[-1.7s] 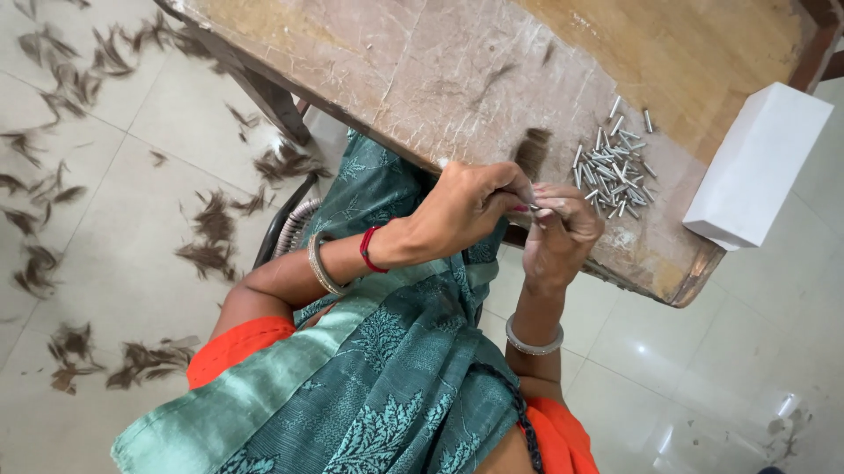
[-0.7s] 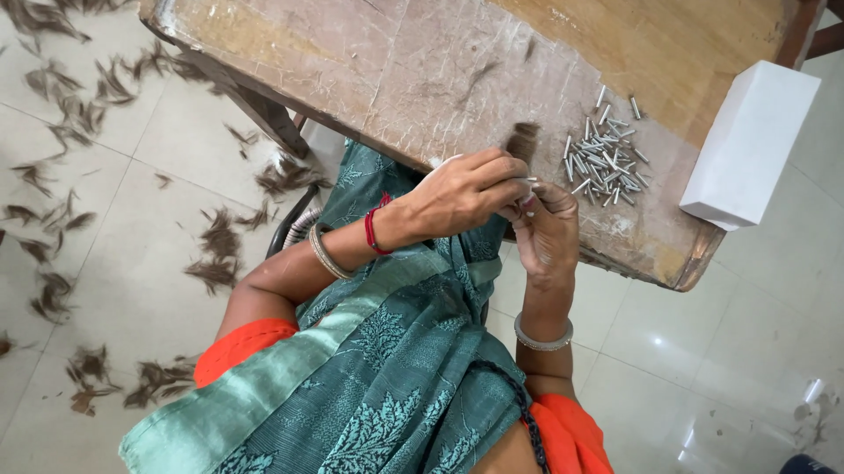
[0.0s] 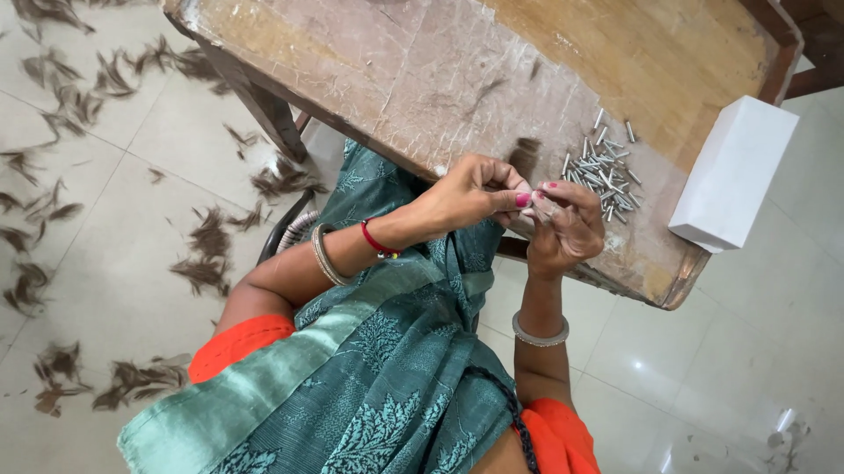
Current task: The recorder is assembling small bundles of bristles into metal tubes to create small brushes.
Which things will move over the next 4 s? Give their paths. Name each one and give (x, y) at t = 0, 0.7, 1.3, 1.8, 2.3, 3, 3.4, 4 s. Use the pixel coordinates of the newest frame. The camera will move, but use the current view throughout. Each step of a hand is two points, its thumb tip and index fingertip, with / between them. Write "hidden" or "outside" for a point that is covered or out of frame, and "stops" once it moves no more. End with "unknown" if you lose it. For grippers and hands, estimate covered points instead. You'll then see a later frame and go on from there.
small silver metal tube: (534, 196) (535, 207) (538, 211) (536, 219) (529, 212) (525, 199) (525, 194) (539, 206)
left hand: (528, 196)/(528, 205) (519, 205)/(533, 197) (521, 204)/(532, 197) (515, 206)/(528, 200) (514, 198)/(521, 196) (512, 194)/(510, 187) (517, 193)/(512, 187) (522, 198)/(520, 188)
right hand: (538, 204)/(540, 206) (549, 211)/(555, 206) (544, 213)/(549, 209) (542, 214)/(544, 214) (537, 209)/(535, 204) (531, 199)/(535, 195) (552, 221)/(559, 199) (557, 215)/(548, 203)

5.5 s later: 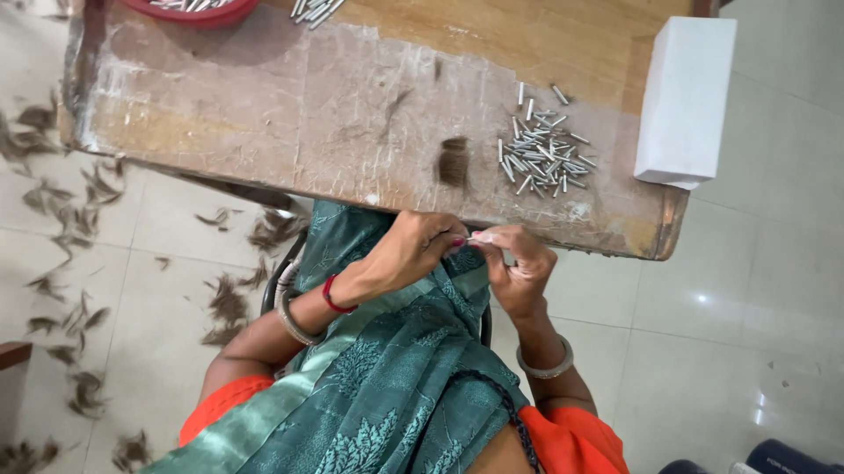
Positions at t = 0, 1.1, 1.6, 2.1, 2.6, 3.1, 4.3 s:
small tuft of brown bristles: hidden hidden (454, 193) (447, 201) (462, 210) (469, 228) (472, 199)
left hand: (456, 238)/(459, 237) (365, 177)/(397, 122) (371, 176)/(400, 123) (437, 213)/(440, 191) (437, 212)/(438, 194) (453, 242)/(464, 226) (462, 195)/(468, 201)
right hand: (475, 239)/(477, 237) (456, 231)/(465, 218) (455, 202)/(461, 195) (446, 208)/(455, 203) (467, 211)/(474, 205) (469, 235)/(468, 225) (469, 210)/(479, 196)

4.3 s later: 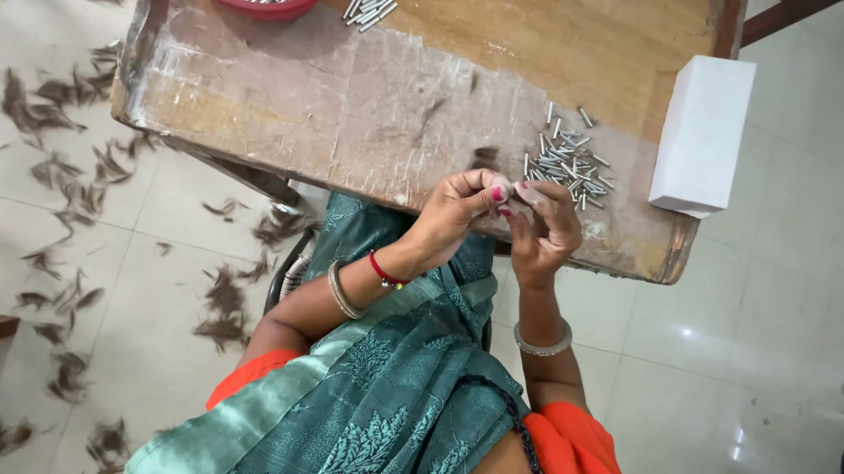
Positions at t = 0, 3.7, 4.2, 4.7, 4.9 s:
small tuft of brown bristles: (510, 192) hidden (546, 220) (530, 222) (524, 214)
left hand: (500, 189)/(505, 194) outside outside (339, 14)/(341, 11) (438, 93)/(443, 79)
right hand: (508, 202)/(519, 190) (799, 290)/(816, 256) (571, 229)/(569, 231) (565, 222)/(557, 220) (554, 214)/(547, 215)

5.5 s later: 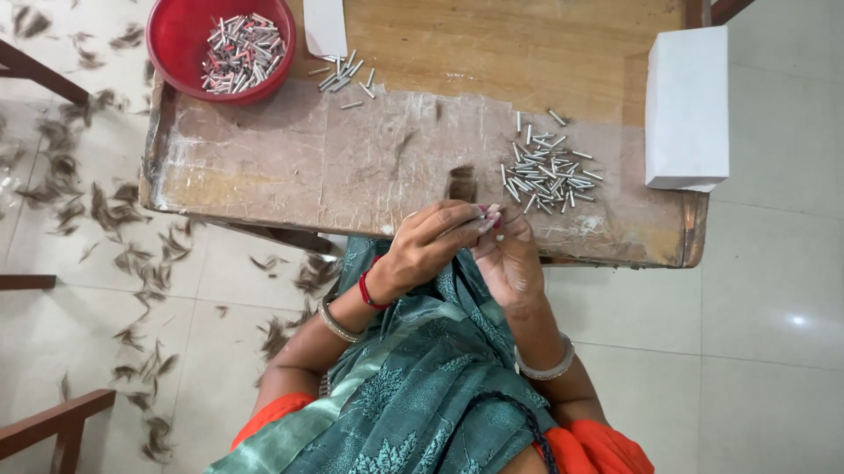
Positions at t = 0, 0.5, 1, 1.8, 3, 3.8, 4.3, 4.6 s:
left hand: (469, 240)/(481, 223) (468, 222)/(473, 215) (469, 208)/(476, 210) (471, 218)/(480, 208) (460, 216)/(463, 211) (469, 214)/(462, 212) stops
right hand: (497, 225)/(492, 214) (485, 226)/(480, 220) (479, 211)/(480, 203) (510, 215)/(509, 213) (485, 214)/(484, 212) (490, 223)/(496, 187) (506, 221)/(485, 214) (501, 223)/(487, 216)

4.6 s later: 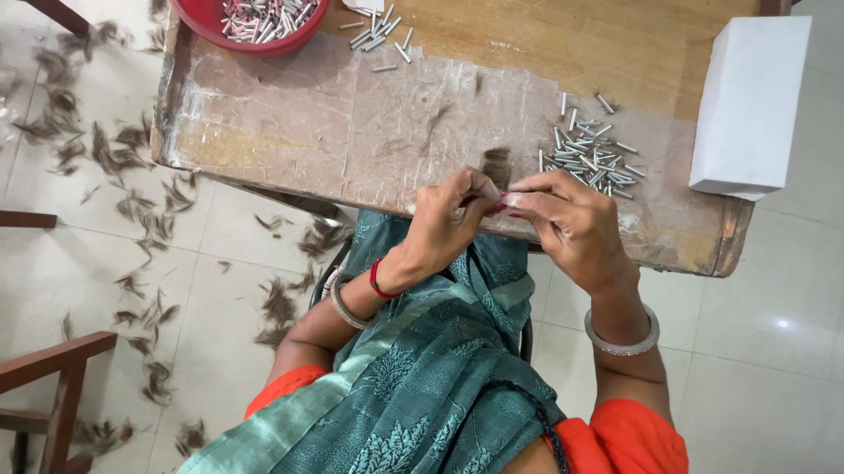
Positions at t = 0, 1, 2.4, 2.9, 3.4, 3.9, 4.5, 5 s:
small silver metal tube: (505, 201) (516, 214) hidden hidden hidden hidden hidden hidden
small tuft of brown bristles: hidden hidden hidden hidden (490, 182) (488, 186) (487, 200) (506, 217)
left hand: (491, 196)/(488, 192) (501, 214)/(509, 211) (435, 167)/(463, 121) (402, 171)/(431, 124) (406, 170)/(438, 129) (479, 193)/(486, 162) (475, 201)/(479, 189) (495, 234)/(512, 204)
right hand: (528, 206)/(514, 198) (542, 209)/(536, 207) (526, 178)/(505, 135) (487, 207)/(495, 203) (496, 192)/(502, 176) (491, 189)/(499, 186) (492, 205)/(499, 199) (510, 226)/(508, 215)

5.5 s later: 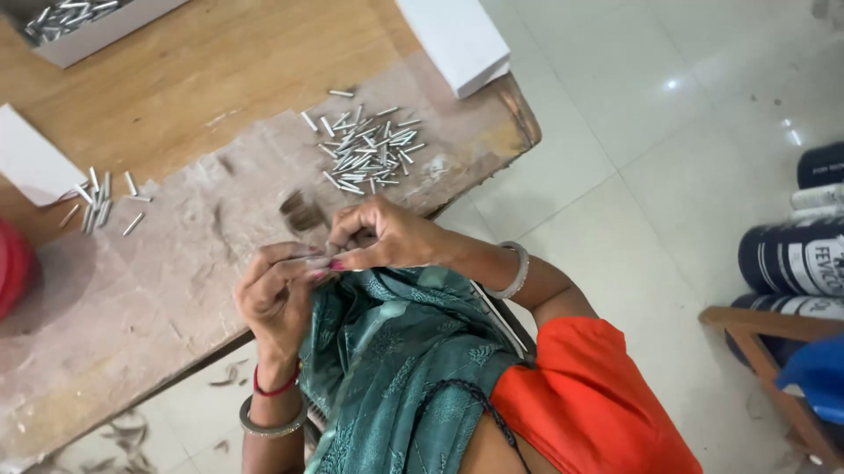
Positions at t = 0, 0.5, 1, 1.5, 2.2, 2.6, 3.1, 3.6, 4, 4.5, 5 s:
small silver metal tube: (133, 224) (133, 224) (133, 224) (133, 224) (224, 237) (289, 247) (294, 247) (302, 223) (310, 239) (302, 243) (323, 243)
small tuft of brown bristles: (326, 261) (311, 256) (311, 232) (316, 246) (327, 225) (322, 234) (330, 234) (328, 232) (327, 230) (325, 227) (331, 241)
left hand: (323, 267)/(324, 264) (294, 253)/(298, 263) (288, 242)/(294, 242) (310, 244)/(318, 239) (173, 228)/(173, 234) (289, 262)/(281, 252) (310, 266)/(295, 252) (302, 231)/(302, 226) (309, 238)/(319, 239) (296, 254)/(294, 237) (300, 254)/(305, 244)
right hand: (341, 269)/(336, 260) (322, 261)/(309, 252) (323, 237)/(313, 217) (312, 248)/(312, 248) (335, 207)/(335, 206) (328, 223)/(324, 217) (335, 237)/(320, 219) (325, 231)/(321, 210) (311, 241)/(313, 240) (339, 223)/(339, 218) (335, 234)/(335, 224)

